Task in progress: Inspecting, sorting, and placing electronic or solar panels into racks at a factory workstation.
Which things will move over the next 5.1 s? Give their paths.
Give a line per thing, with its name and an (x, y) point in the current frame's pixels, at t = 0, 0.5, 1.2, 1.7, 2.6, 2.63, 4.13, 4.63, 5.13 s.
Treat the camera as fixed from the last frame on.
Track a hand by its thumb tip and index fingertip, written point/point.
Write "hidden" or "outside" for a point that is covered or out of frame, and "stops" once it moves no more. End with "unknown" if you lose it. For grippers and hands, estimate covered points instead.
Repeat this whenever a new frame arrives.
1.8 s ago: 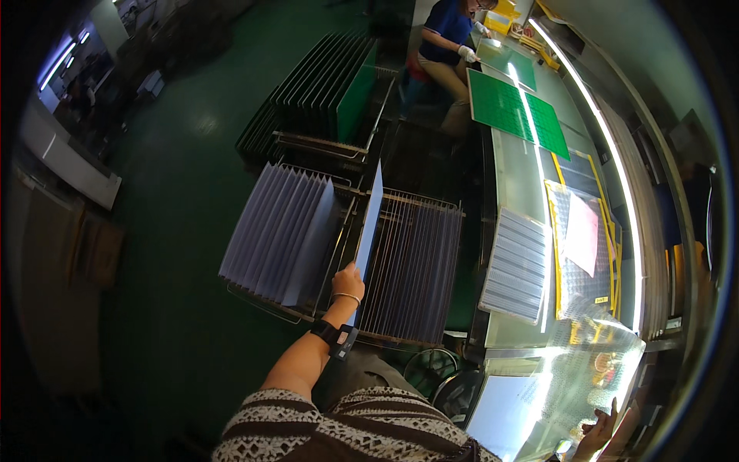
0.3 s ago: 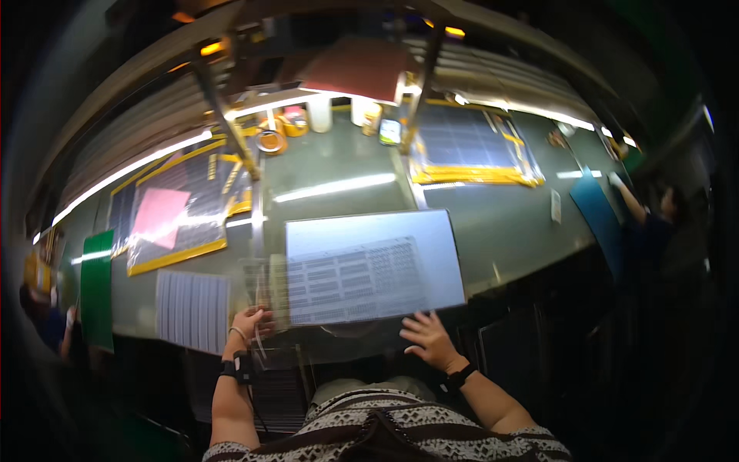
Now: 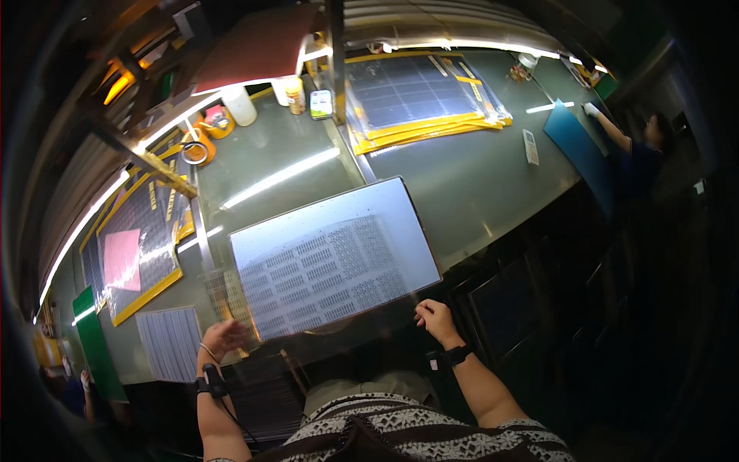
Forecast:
large pale blue panel: (333, 259) (333, 259) (333, 259) (333, 259) (333, 259) (333, 259) (103, 44) (74, 184) (74, 184)
large clear film with grid pattern: (314, 280) (332, 263) (329, 265) (338, 258) (333, 266) (333, 266) (104, 43) (74, 184) (74, 184)
small pale blue panel: (169, 343) (169, 343) (169, 343) (169, 343) (169, 343) (169, 343) (169, 343) (188, 335) (213, 291)
clear film with dark stripes: (169, 343) (169, 343) (169, 343) (169, 343) (169, 343) (169, 343) (169, 343) (188, 335) (213, 291)
left hand: (230, 316)/(236, 317) (228, 257)/(230, 259) (239, 250)/(227, 236) (247, 244)/(239, 232) (255, 256)/(228, 245) (254, 257)/(227, 246) (163, 365)/(158, 375) (203, 366)/(210, 367) (237, 345)/(243, 344)
right hand: (420, 308)/(418, 309) (439, 282)/(444, 280) (444, 281)/(448, 278) (447, 280)/(451, 270) (436, 255)/(430, 235) (443, 273)/(437, 254) (212, 67)/(203, 55) (143, 256)/(139, 259) (472, 333)/(468, 334)

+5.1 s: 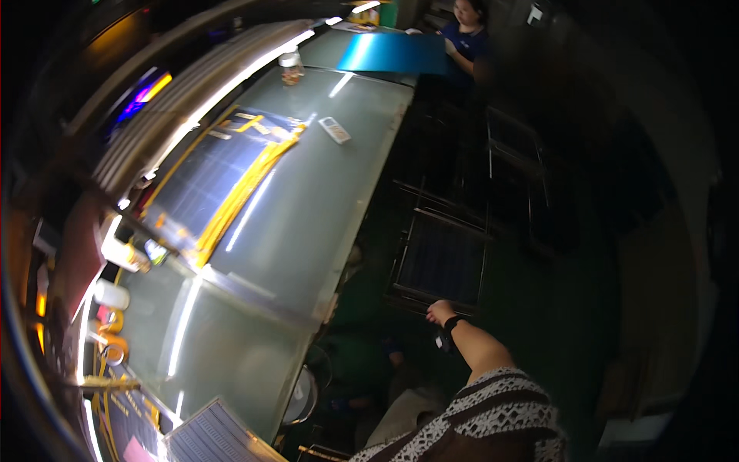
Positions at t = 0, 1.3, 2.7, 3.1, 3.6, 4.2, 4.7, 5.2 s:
small pale blue panel: (217, 437) (219, 416) (205, 432) (204, 376) (237, 334) (298, 285) (287, 238) (299, 278)
small pale blue panel: hidden (460, 222) (242, 367) stops
clear film with dark stripes: (217, 437) (218, 418) (212, 426) (213, 369) (247, 326) (308, 277) hidden hidden
left hand: outside/(268, 460) (239, 444)/(246, 442) (247, 457)/(248, 452) (245, 414)/(248, 405) (273, 392)/(274, 381) (271, 342)/(260, 327) (303, 309)/(292, 290) (292, 291)/(305, 290)
right hand: (438, 307)/(436, 310) (483, 255)/(478, 264) (290, 416)/(297, 421) (259, 349)/(257, 353) (323, 301)/(321, 304) (369, 267)/(358, 252) (364, 298)/(338, 251) (346, 344)/(335, 321)

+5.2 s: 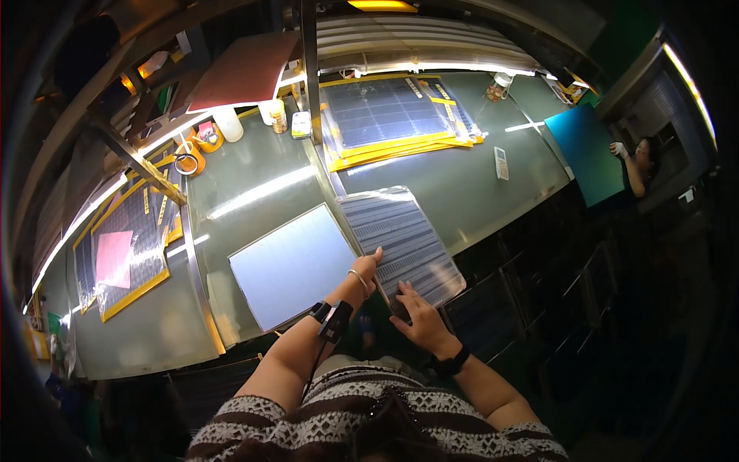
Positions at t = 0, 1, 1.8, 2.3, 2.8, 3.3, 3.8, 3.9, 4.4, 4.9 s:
small pale blue panel: (400, 246) (403, 244) (407, 225) stops
clear film with dark stripes: (400, 246) (406, 236) (322, 262) (299, 277) (297, 274) stops
left hand: (380, 248)/(386, 255) (376, 253)/(384, 258) (236, 251)/(276, 246) (243, 287)/(247, 287) (240, 281)/(244, 281) (241, 280)/(234, 278) (244, 274)/(234, 261) (246, 273)/(237, 260) (244, 270)/(234, 259) (255, 271)/(230, 261)
right hand: (395, 317)/(401, 296) (411, 276)/(413, 274) (390, 281)/(388, 275) (380, 280)/(379, 276) (370, 277)/(376, 274) (372, 277)/(377, 275) (373, 276)/(380, 275) (376, 276)/(380, 272) (341, 224)/(329, 209) (343, 233)/(333, 216)

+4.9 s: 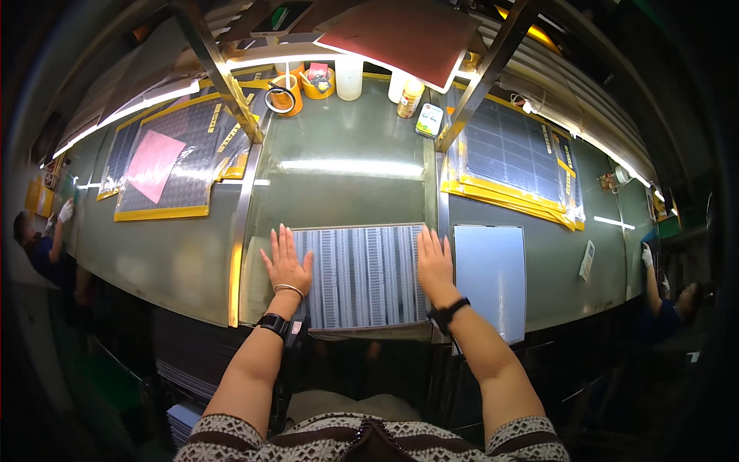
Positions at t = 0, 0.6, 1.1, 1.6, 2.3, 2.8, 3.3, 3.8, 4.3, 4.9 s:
small pale blue panel: (491, 281) (491, 281) (491, 281) (480, 279) (502, 300) (478, 297) (469, 279) (478, 283) stops
small pale blue panel: (360, 277) (354, 299) (349, 307) (347, 288) stops
clear film with dark stripes: (360, 277) (356, 297) (349, 303) hidden hidden hidden hidden hidden hidden hidden
clear film with dark stripes: hidden hidden hidden hidden (503, 300) (479, 297) (518, 266) (354, 295) (349, 294) (346, 290)
left hand: (309, 254)/(286, 231) (281, 326)/(262, 326) (256, 319)/(259, 329) (333, 319)/(322, 285) (449, 294)/(480, 310) (431, 299)/(465, 315) (449, 304)/(444, 306) (315, 255)/(318, 258) (292, 250)/(292, 251) (289, 251)/(286, 250)
right hand: (424, 260)/(422, 238) (426, 339)/(418, 322) (426, 335)/(415, 327) (499, 311)/(519, 311) (478, 366)/(485, 351) (453, 353)/(453, 349) (552, 375)/(555, 375) (425, 344)/(431, 337) (406, 346)/(414, 349) (403, 343)/(412, 346)

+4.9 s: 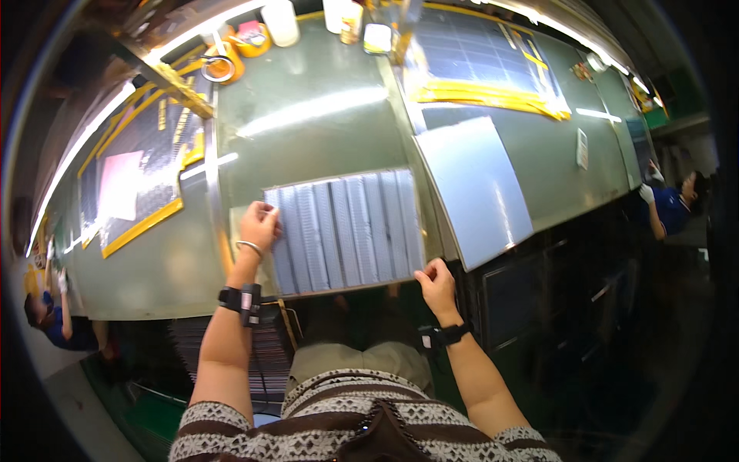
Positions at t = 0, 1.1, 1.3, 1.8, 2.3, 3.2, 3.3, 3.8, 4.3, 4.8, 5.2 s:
small pale blue panel: (476, 191) (476, 191) (476, 191) (476, 191) (476, 191) (476, 191) (476, 191) (477, 193) (478, 195) (480, 198) (451, 231)
small pale blue panel: (344, 231) (344, 231) (344, 231) (344, 231) (344, 231) (286, 130) (237, 80) hidden hidden hidden hidden
clear film with dark stripes: (344, 232) (349, 232) (347, 233) (347, 233) (347, 233) (286, 130) (238, 79) hidden hidden hidden hidden
left hand: (277, 212)/(273, 211) (281, 213)/(274, 192) (281, 209)/(271, 191) (295, 212)/(270, 192) (287, 233)/(255, 216) (237, 325)/(255, 311) (227, 321)/(242, 307) (238, 350)/(242, 342) (240, 320)/(248, 313) (291, 293)/(298, 294) (315, 271)/(317, 272)
right hand: (419, 272)/(429, 274) (423, 272)/(433, 262) (419, 236)/(419, 211) (419, 189)/(417, 167) (437, 291)/(440, 283) (502, 182)/(505, 185) (482, 136)/(485, 133) (84, 31)/(82, 40) (180, 141)/(186, 147) (485, 226)/(504, 212) (481, 269)/(482, 270)

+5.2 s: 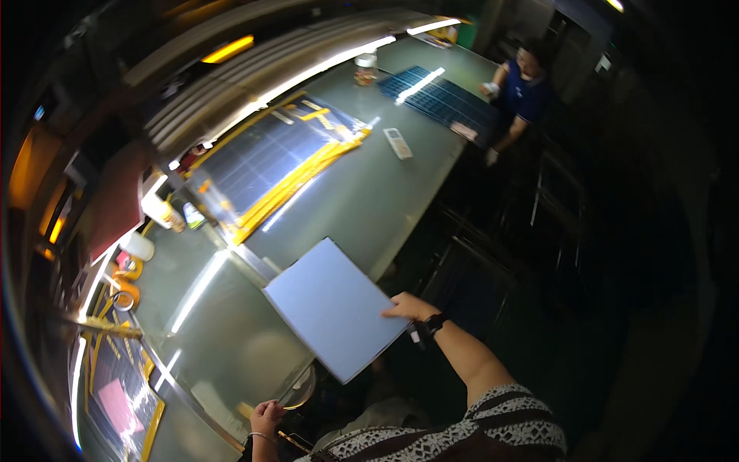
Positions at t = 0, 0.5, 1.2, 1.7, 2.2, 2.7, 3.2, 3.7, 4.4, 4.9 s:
small pale blue panel: (335, 308) (491, 274) (480, 293) stops
left hand: (269, 402)/(274, 402) (268, 396)/(249, 400) (258, 400)/(241, 404) (264, 398)/(248, 406) (266, 401)/(251, 410) (269, 399)/(255, 409) (265, 402)/(251, 409) (268, 405)/(256, 415) stops
right hand: (383, 313)/(389, 311) (480, 314)/(479, 326) (470, 311)/(471, 318) (462, 317)/(467, 317) (461, 315)/(461, 316) (471, 310)/(472, 312) (473, 311)/(475, 312) (467, 308)/(472, 307) (476, 310)/(480, 308) (477, 309)/(481, 308)

